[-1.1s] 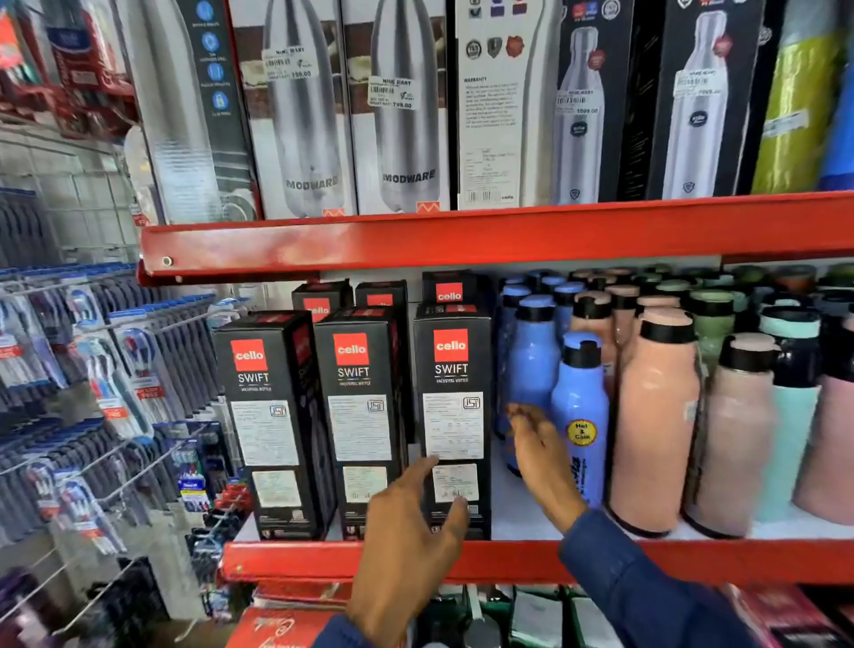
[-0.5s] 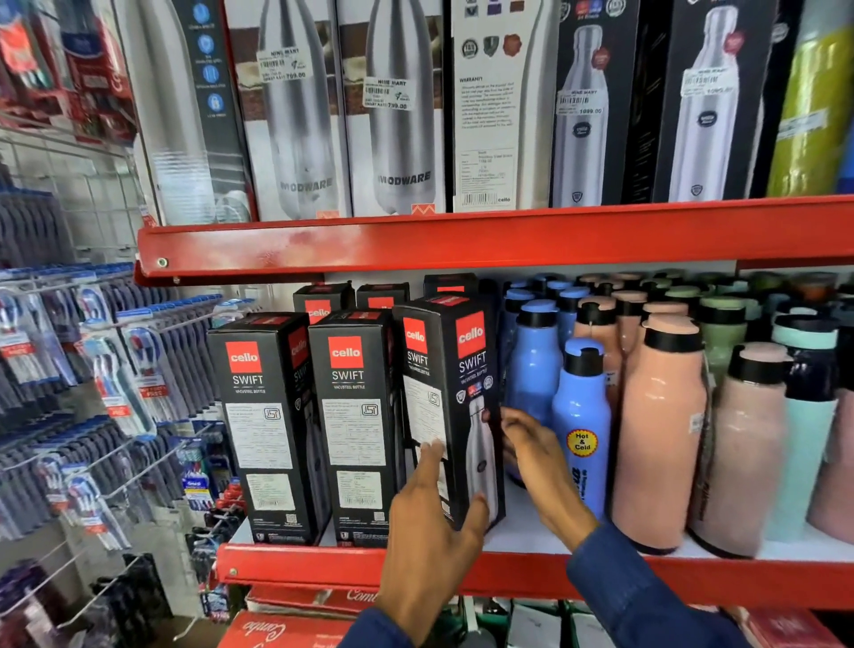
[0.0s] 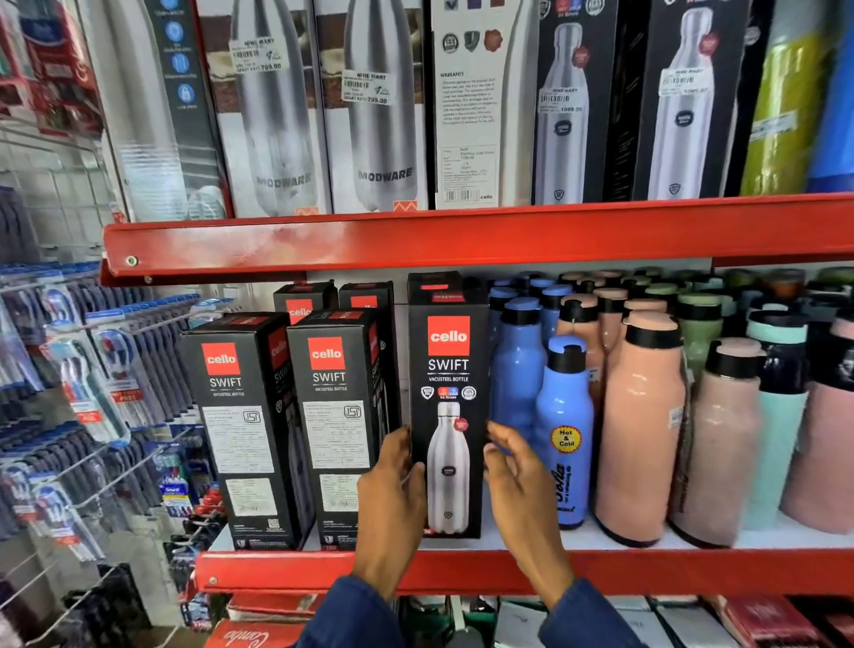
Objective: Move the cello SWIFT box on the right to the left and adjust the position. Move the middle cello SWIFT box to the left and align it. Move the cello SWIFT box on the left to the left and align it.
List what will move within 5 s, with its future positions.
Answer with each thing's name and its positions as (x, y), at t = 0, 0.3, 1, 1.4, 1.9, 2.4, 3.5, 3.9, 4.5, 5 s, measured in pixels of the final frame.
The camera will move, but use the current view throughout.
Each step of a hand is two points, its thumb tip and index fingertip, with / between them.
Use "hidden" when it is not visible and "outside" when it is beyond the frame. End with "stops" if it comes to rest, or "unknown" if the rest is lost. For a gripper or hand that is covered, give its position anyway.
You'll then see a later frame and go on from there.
black cello SWIFT bottle box: (340, 428) (340, 428) (340, 428) (339, 428) (315, 422) (350, 420) (337, 429) stops
left hand: (417, 465)/(411, 426) (416, 484)/(409, 446) (322, 487)/(294, 447) (365, 487)/(317, 440) (328, 500)/(266, 428) (307, 480)/(305, 425) (242, 511)/(233, 477) (261, 483)/(217, 437) (209, 472)/(229, 411) (229, 465)/(240, 420)
right hand: (487, 448)/(478, 426) (483, 468)/(475, 439) (375, 477)/(373, 437) (369, 459)/(370, 417) (373, 468)/(379, 420) (358, 479)/(371, 431) (328, 486)/(312, 452) (255, 465)/(262, 418) (256, 463)/(274, 429) (266, 474)/(281, 435)

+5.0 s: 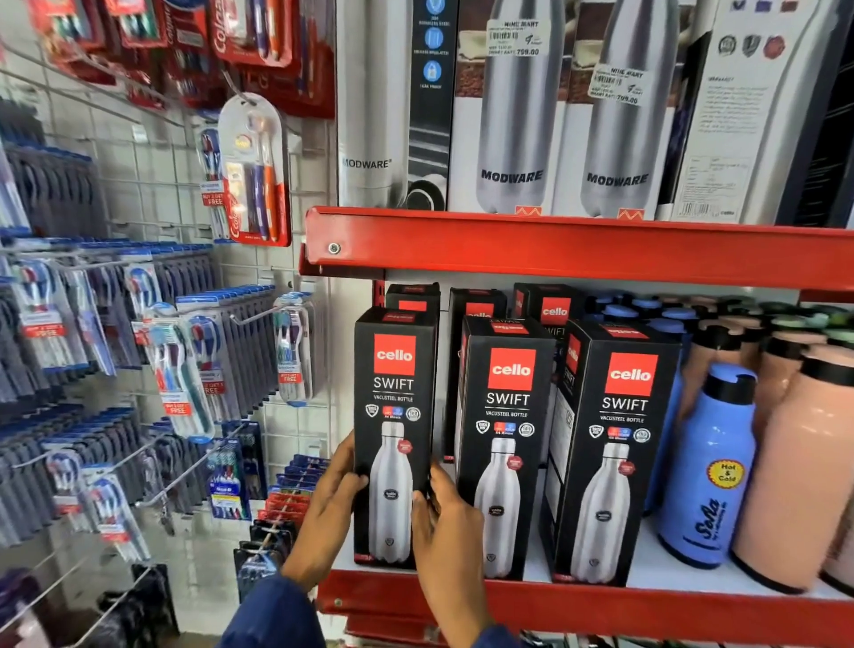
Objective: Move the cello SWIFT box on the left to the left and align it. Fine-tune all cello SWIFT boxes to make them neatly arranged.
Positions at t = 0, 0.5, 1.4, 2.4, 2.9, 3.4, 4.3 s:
left hand: (362, 476)/(371, 427) (382, 544)/(379, 529) (357, 558)/(333, 518) (472, 566)/(452, 522) (464, 574)/(453, 535) (596, 587)/(555, 522) (619, 589)/(567, 526)
right hand: (413, 490)/(424, 447) (419, 536)/(420, 503) (439, 569)/(436, 526) (533, 578)/(528, 533) (573, 592)/(561, 564) (648, 578)/(644, 543) (638, 570)/(631, 554)

